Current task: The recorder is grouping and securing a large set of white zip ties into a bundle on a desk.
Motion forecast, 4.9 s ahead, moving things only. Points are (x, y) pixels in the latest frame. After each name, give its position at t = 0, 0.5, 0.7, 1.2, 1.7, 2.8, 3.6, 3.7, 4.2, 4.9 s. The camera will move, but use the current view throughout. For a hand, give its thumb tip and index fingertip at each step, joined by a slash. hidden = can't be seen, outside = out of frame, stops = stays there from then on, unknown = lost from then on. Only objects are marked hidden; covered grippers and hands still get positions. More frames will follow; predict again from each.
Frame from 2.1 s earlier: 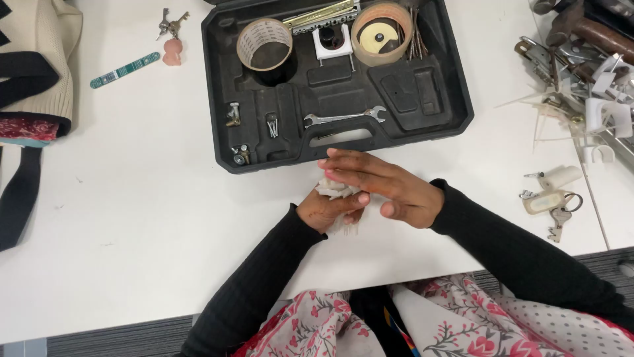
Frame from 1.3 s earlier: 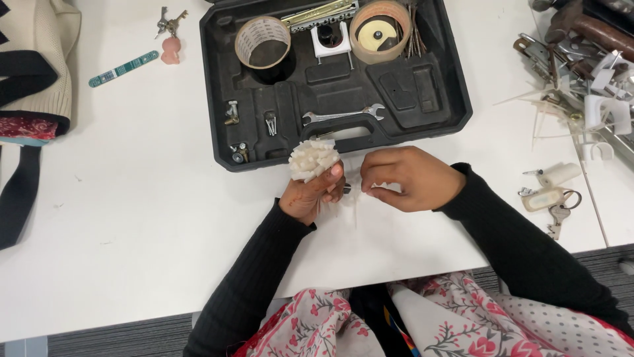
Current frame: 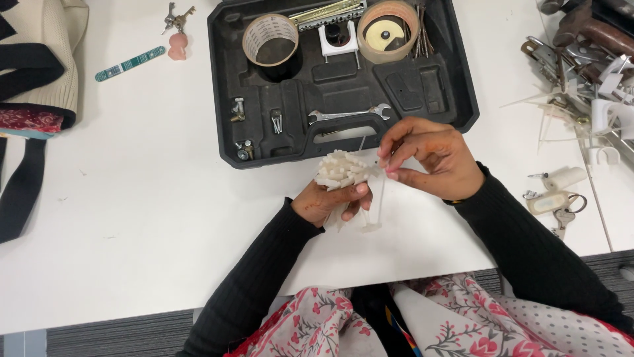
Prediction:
bundle of white zip ties: (342, 173) (350, 176) (345, 170) (344, 171) (343, 171) (314, 159) (325, 167) (320, 165) (314, 159) (316, 158)
white zip tie: (381, 188) (386, 161) (398, 167) (362, 188) hidden hidden hidden hidden hidden hidden
white zip tie: (369, 218) (369, 218) (369, 218) (369, 218) (369, 218) (349, 213) (351, 201) (347, 193) hidden hidden
white zip tie: (362, 145) (362, 145) (362, 145) (362, 145) (362, 145) (362, 145) (362, 145) (362, 145) (349, 208) (359, 202)
left hand: (365, 187)/(367, 190) (374, 194)/(372, 191) (365, 181)/(363, 188) (362, 185)/(368, 191) (356, 190)/(358, 194) (314, 166)/(330, 177) (349, 177)/(350, 175) (344, 171)/(345, 169) (335, 160)/(331, 176) (337, 158)/(336, 174)
right hand: (392, 176)/(391, 169) (409, 151)/(411, 152) (423, 143)/(450, 129) (372, 183)/(378, 175) (373, 188)/(367, 185) (365, 212)/(361, 205) (355, 192)/(373, 184) (358, 184)/(370, 175) (364, 204)/(362, 195) (361, 179)/(359, 172)

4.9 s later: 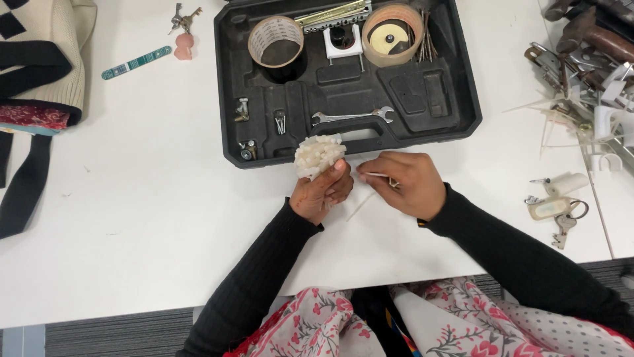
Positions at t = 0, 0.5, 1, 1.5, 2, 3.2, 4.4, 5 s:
bundle of white zip ties: (320, 158) (339, 165) (338, 166) (344, 167) (349, 171) (348, 200) (327, 161) (335, 166)
white zip tie: (363, 202) (380, 216) (361, 203) (363, 204) (361, 198) hidden hidden hidden
white zip tie: hidden hidden hidden hidden hidden hidden (362, 204) (375, 175)
left hand: (341, 158)/(339, 174) (357, 172)/(366, 185) (360, 175)/(360, 179) (363, 180)/(372, 180) (361, 197)/(377, 185) (373, 220)/(371, 218) (349, 168)/(346, 175) (358, 178)/(366, 171)
right hand: (364, 180)/(363, 172) (364, 181)/(371, 182) (362, 186)/(371, 172) (370, 188)/(380, 184) (377, 179)/(384, 182) (363, 220)/(338, 196) (380, 194)/(385, 190) (378, 176)/(381, 160)

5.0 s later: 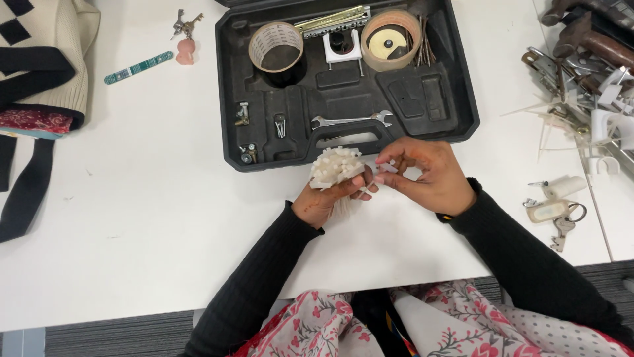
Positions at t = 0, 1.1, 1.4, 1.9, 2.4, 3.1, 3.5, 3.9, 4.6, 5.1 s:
bundle of white zip ties: (336, 170) (336, 171) (329, 165) (329, 165) (328, 165) (330, 168) (342, 173) (349, 178) (351, 199) (347, 209)
white zip tie: (374, 178) (365, 162) hidden hidden hidden hidden hidden hidden hidden hidden
white zip tie: hidden hidden hidden (380, 202) (388, 204) (403, 209) (372, 202) (368, 205) hidden hidden
left hand: (358, 182)/(366, 175) (357, 184)/(354, 191) (348, 175)/(348, 182) (348, 170)/(355, 180) (348, 171)/(354, 179) (352, 175)/(362, 181) (362, 180)/(381, 176) (370, 192)/(385, 188) (377, 217)/(375, 220) (374, 221)/(376, 224)
right hand: (378, 179)/(380, 163) (383, 168)/(376, 159) (378, 174)/(360, 158) (380, 190)/(368, 181) (388, 185)/(376, 174) (386, 188)/(382, 184) (386, 181)/(385, 179) (386, 185)/(393, 191) (370, 216)/(337, 194) (365, 235)/(338, 195)

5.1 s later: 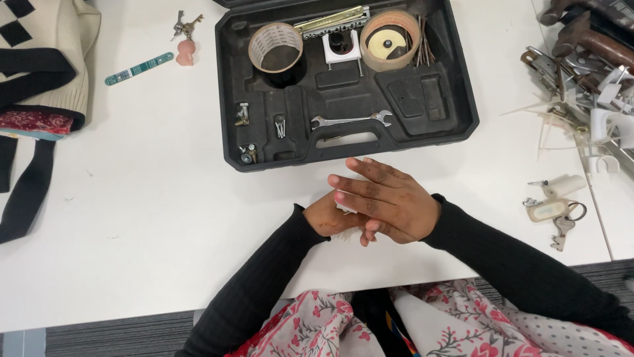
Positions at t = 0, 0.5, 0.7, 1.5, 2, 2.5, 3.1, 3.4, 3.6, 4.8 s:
bundle of white zip ties: (347, 208) (347, 182) (321, 167) (340, 187) (350, 199) (344, 197) (382, 192) (429, 197) (450, 183) (452, 164)
left hand: (373, 221)/(376, 224) (365, 201)/(370, 189) (341, 178)/(342, 184) (376, 232)/(375, 233) (374, 214)/(374, 207) (371, 210)/(371, 202) (408, 210)/(403, 209) (455, 218)/(440, 221) (477, 203)/(468, 202) (478, 184)/(474, 183)
right hand: (364, 234)/(337, 194) (401, 205)/(364, 157) (418, 169)/(376, 136) (366, 236)/(340, 215) (385, 224)/(344, 182) (377, 233)/(342, 172) (457, 161)/(452, 101) (537, 118)/(528, 90) (553, 104)/(544, 92) (604, 79)/(603, 72)

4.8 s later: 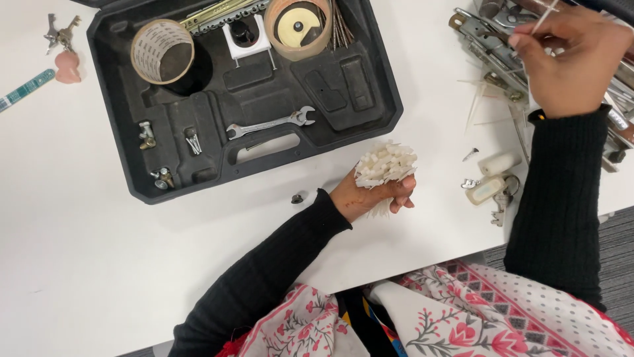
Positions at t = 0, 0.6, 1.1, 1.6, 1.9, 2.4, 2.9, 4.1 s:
white zip tie: hidden hidden hidden hidden hidden (539, 84) (539, 84) (559, 31)
long rusty nail: hidden (446, 126) (420, 137) (433, 146) stops
small white plastic cylinder: (498, 164) (498, 164) (498, 164) (480, 164) (470, 165) (450, 178) stops
left hand: (412, 186)/(410, 181) (405, 183)/(402, 182) (403, 181)/(410, 167) (410, 187)/(408, 184) stops
right hand: (528, 46)/(525, 38) (472, 102)/(474, 83) (410, 158)/(429, 108) (462, 134)/(501, 105) (513, 133)/(502, 115) (480, 129)/(472, 124) (430, 109)/(454, 73) (518, 73)/(514, 71)

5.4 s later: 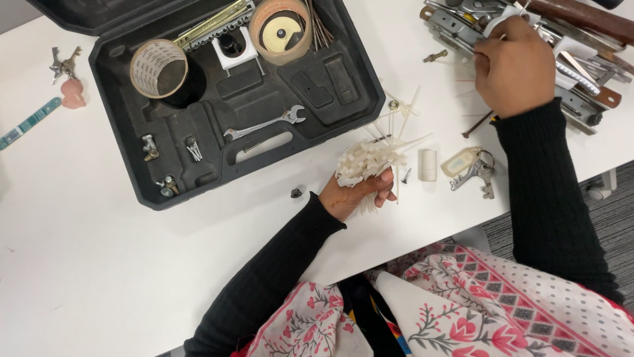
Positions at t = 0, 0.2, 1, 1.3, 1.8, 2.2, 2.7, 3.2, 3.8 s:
white zip tie: (525, 10) (526, 13) (416, 132) (416, 132) (416, 132) (416, 132) (416, 132) (416, 132) hidden
long rusty nail: (389, 125) (389, 125) hidden hidden hidden hidden hidden hidden (353, 141)
long dark nail: (478, 124) (478, 124) (478, 124) (478, 124) (478, 124) hidden hidden hidden (431, 116)
white plastic pipe clamp: (510, 20) (512, 19) (438, 62) (430, 57) outside stops
small clear plastic bag: (470, 67) (470, 67) (470, 67) (470, 67) (470, 67) (470, 67) (438, 90) (412, 109) (380, 126)
left hand: (391, 175)/(390, 178) (392, 175)/(392, 176) (389, 174)/(387, 179) (388, 173)/(386, 179) (390, 174)/(388, 179) (392, 173)/(389, 179) (390, 174)/(388, 178) (390, 172)/(386, 178) (388, 176)/(393, 158)
right hand: (489, 55)/(483, 51) (495, 64)/(487, 60) (462, 90)/(466, 71) (443, 77)/(444, 59) (462, 57)/(465, 54) (440, 92)/(441, 94) (455, 72)/(457, 77) (451, 97)/(453, 91) (393, 152)/(397, 118)

